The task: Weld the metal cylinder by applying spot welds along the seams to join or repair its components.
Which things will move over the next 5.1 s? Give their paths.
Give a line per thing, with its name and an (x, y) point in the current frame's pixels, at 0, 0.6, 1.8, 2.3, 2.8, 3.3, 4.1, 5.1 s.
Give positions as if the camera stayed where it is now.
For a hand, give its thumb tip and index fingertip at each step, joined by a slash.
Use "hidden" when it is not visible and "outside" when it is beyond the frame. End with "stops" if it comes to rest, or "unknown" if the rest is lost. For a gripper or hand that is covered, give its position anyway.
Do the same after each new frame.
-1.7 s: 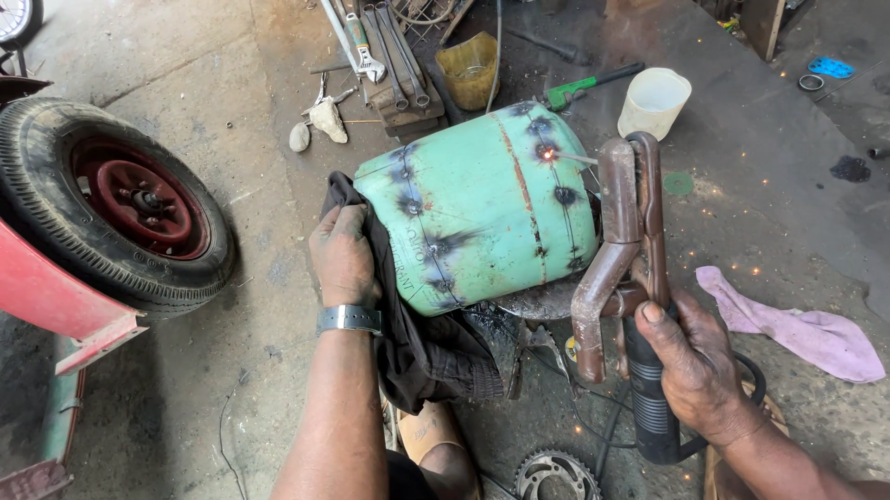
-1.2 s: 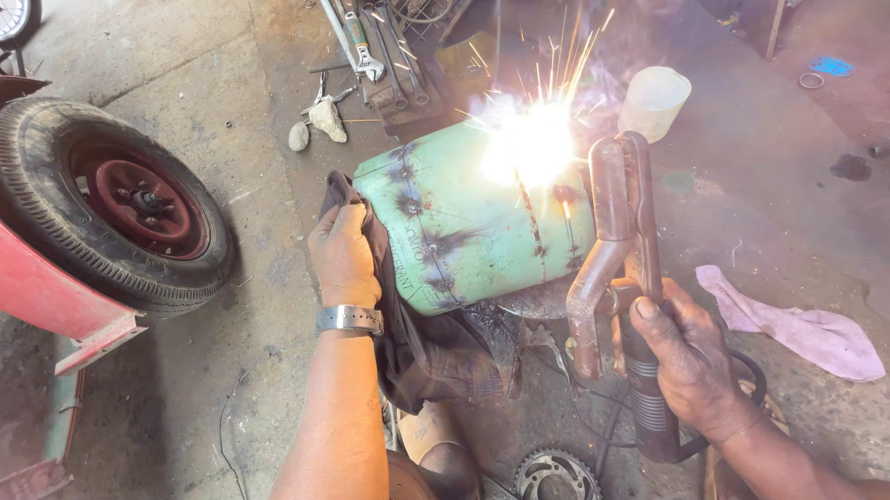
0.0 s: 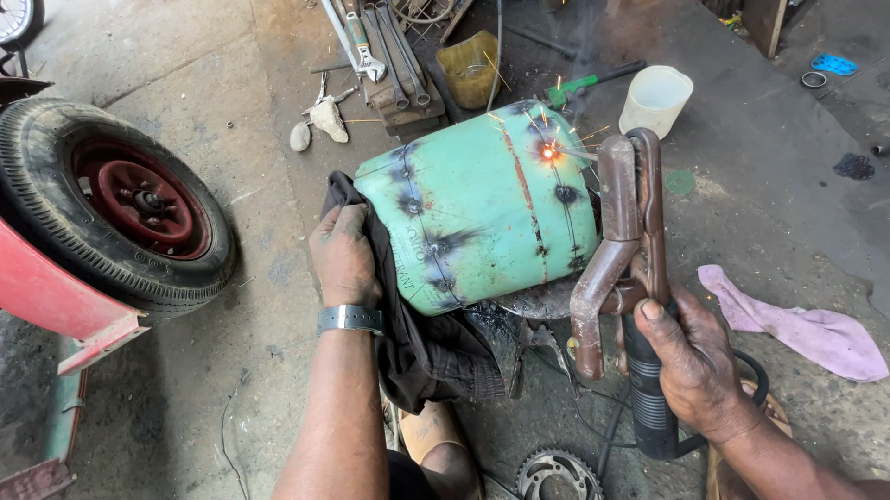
green metal cylinder: (480, 208) (480, 207) (480, 209) (480, 209) (476, 209) (473, 208) (462, 205) (481, 236)
brown welding electrode holder with black grip: (634, 282) (629, 284) (639, 280) (630, 283) (667, 271) (711, 258) (717, 276) (718, 289)
dark cloth: (417, 347) (418, 347) (417, 349) (417, 350) (413, 346) (408, 342) (404, 348) (403, 374)
left hand: (362, 210)/(353, 228) (362, 210)/(349, 230) (362, 211)/(354, 230) (364, 214)/(353, 231) (362, 215)/(344, 240) (368, 226)/(365, 207) (346, 197)/(321, 214) (354, 209)/(353, 209)
right hand: (648, 307)/(632, 267) (643, 304)/(621, 269) (654, 305)/(633, 270) (646, 305)/(628, 267) (649, 299)/(631, 266) (693, 311)/(698, 271) (717, 328)/(705, 281) (718, 339)/(705, 308)

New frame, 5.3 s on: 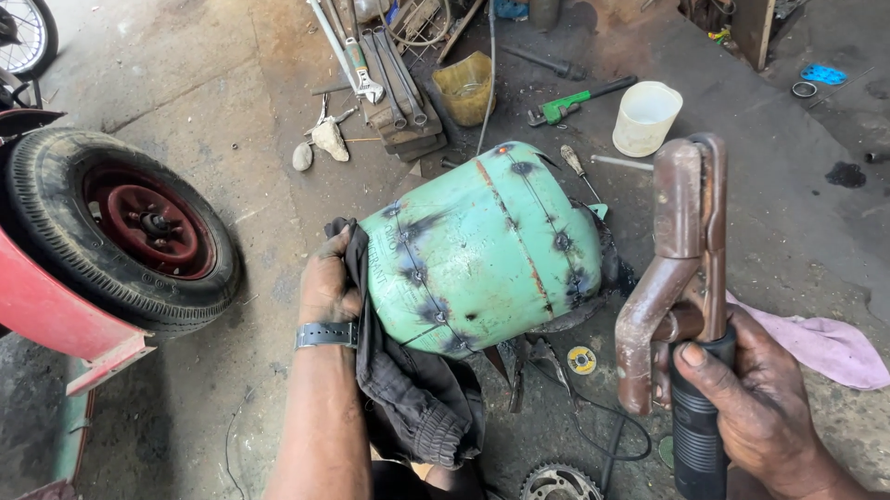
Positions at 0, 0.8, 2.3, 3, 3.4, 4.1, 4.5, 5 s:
brown welding electrode holder with black grip: (686, 306) (642, 314) (641, 315) (640, 317) (640, 317) (651, 322) stops
left hand: (352, 228)/(353, 229) (352, 233)/(342, 225) (356, 226)/(348, 224) (356, 226)/(347, 224) (361, 278)/(353, 225) (356, 228)/(351, 228) stops
right hand: (690, 349)/(680, 295) (650, 354)/(633, 306) (651, 353)/(638, 307) (646, 354)/(633, 319) (644, 353)/(629, 328) (659, 364)/(650, 318) (659, 359)/(651, 312) (658, 361)/(644, 323)

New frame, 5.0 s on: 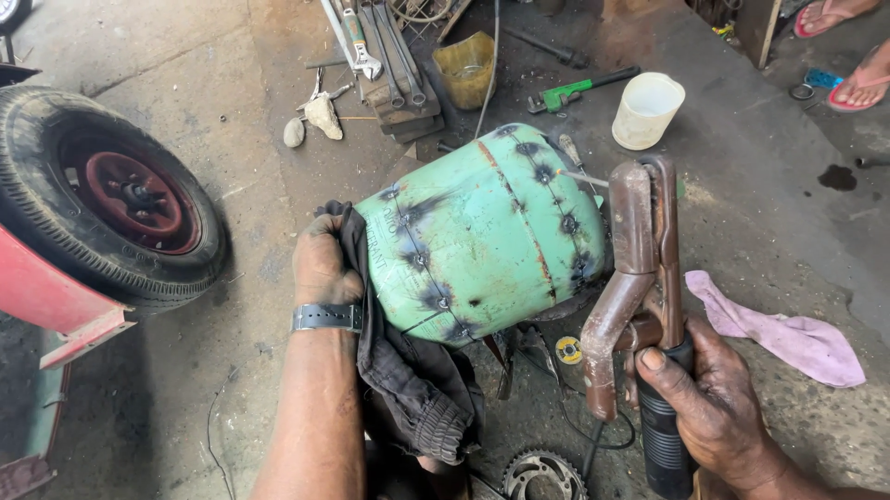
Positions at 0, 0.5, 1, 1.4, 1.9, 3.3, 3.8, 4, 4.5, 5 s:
brown welding electrode holder with black grip: (647, 317) (650, 315) (645, 316) (642, 315) (642, 314) (638, 314) (663, 308) (648, 316) (583, 357) (529, 405)
dark cloth: (407, 376) (409, 377) (412, 379) (410, 379) (411, 378) (410, 379) (408, 379) (409, 379) (396, 380) (388, 360)
left hand: (349, 212)/(346, 213) (346, 211)/(344, 212) (346, 213)/(345, 214) (346, 213)/(345, 215) (345, 214)/(345, 215) (338, 265)/(342, 222) (347, 226)/(339, 226) (348, 224)/(343, 224) (341, 223)/(342, 222) (351, 234)/(331, 229)
right hand: (651, 357)/(638, 318) (658, 355)/(650, 300) (649, 354)/(635, 310) (648, 353)/(638, 307) (649, 350)/(638, 317) (641, 349)/(628, 303) (671, 350)/(651, 318) (655, 353)/(642, 332) (597, 418)/(588, 392) (555, 448)/(544, 386)

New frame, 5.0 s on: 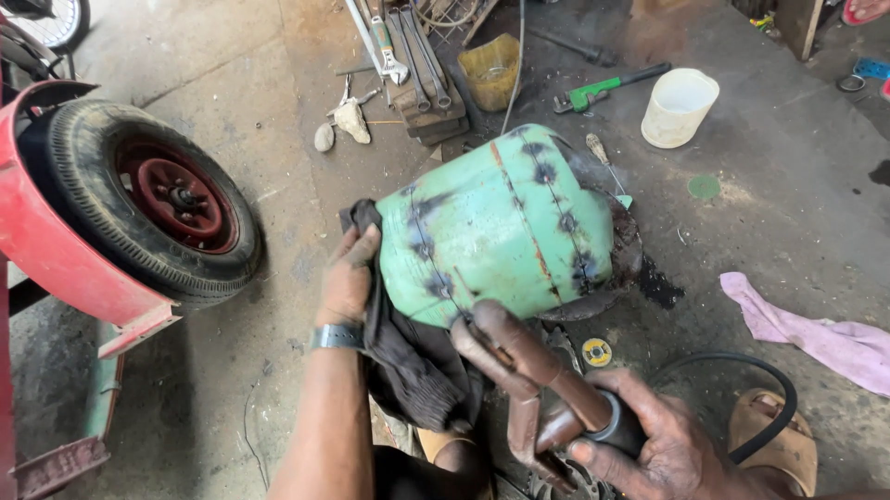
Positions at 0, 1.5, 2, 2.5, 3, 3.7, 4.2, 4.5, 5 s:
green metal cylinder: (494, 225) (509, 221) (498, 222) (517, 227) (527, 232) (525, 217) stops
brown welding electrode holder with black grip: (553, 403) (827, 379) (826, 219) (791, 219) (782, 228) (733, 280) (719, 273) (713, 274) (712, 275)
dark cloth: (413, 357) (426, 344) (412, 341) (438, 347) (444, 353) (450, 332) (458, 335) stops
left hand: (377, 233)/(358, 229) (381, 230)/(380, 213) (371, 227)/(370, 222) (389, 217)/(389, 217) (395, 223)/(398, 220) (397, 208)/(392, 208) stops
right hand: (579, 446)/(569, 384) (809, 329)/(749, 287) (791, 249)/(781, 236) (776, 269)/(772, 248) (777, 279)/(768, 247) (747, 320)/(732, 304) (729, 317)/(721, 275) (724, 315)/(714, 281) (723, 312)/(712, 302)

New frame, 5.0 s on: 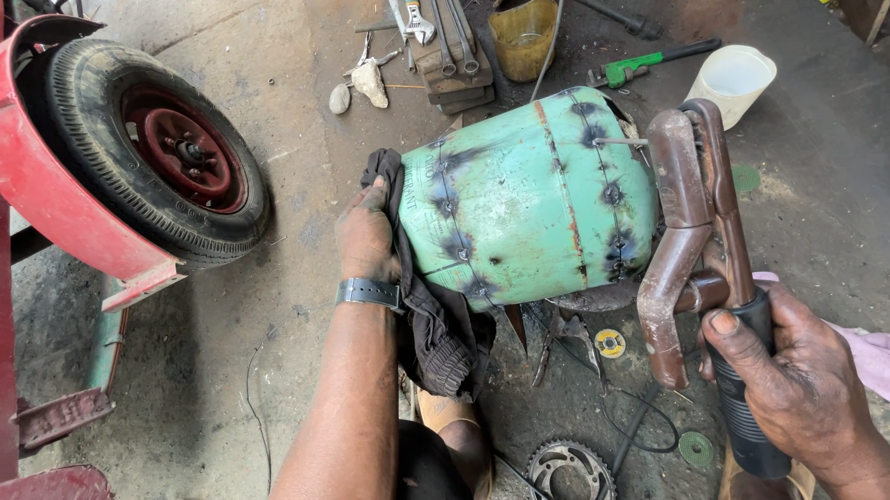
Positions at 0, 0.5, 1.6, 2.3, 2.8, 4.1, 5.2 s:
green metal cylinder: (524, 197) (527, 199) (522, 203) (510, 214) (513, 215) (543, 216) (544, 190)
brown welding electrode holder with black grip: (708, 276) (706, 277) (701, 279) (795, 246) (782, 252) (813, 289) (723, 241)
dark cloth: (439, 317) (434, 321) (432, 326) (403, 336) (437, 345) (456, 335) (455, 308)
left hand: (382, 179)/(385, 180) (386, 180)/(397, 190) (382, 183)/(379, 181) (382, 239)/(368, 206) (385, 246)/(367, 241) (411, 262)/(420, 218) (407, 174)/(411, 177)
right hand: (714, 317)/(705, 305) (710, 307)/(709, 314) (712, 318)/(704, 321) (800, 295)/(763, 257) (786, 299)/(759, 279) (781, 293)/(776, 278) (732, 278)/(717, 269)

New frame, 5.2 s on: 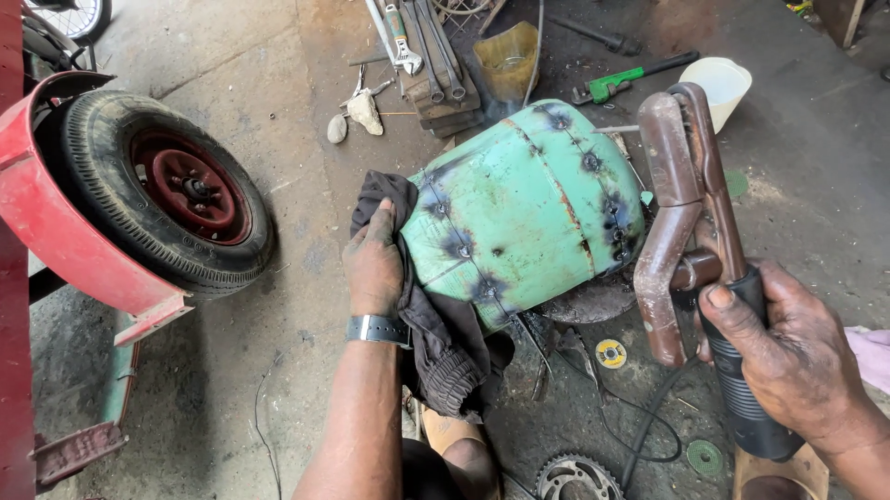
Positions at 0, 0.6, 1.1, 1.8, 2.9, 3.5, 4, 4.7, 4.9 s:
brown welding electrode holder with black grip: (701, 256) (687, 256) (690, 256) (693, 255) (696, 250) (683, 257) stops
right hand: (711, 292)/(698, 282) (699, 292)/(694, 295) (694, 285)/(680, 272) (704, 291)/(692, 266) (708, 293)/(697, 279) (691, 290)/(690, 307) (690, 289)/(681, 306) (699, 295)/(681, 277) (693, 292)/(682, 293)

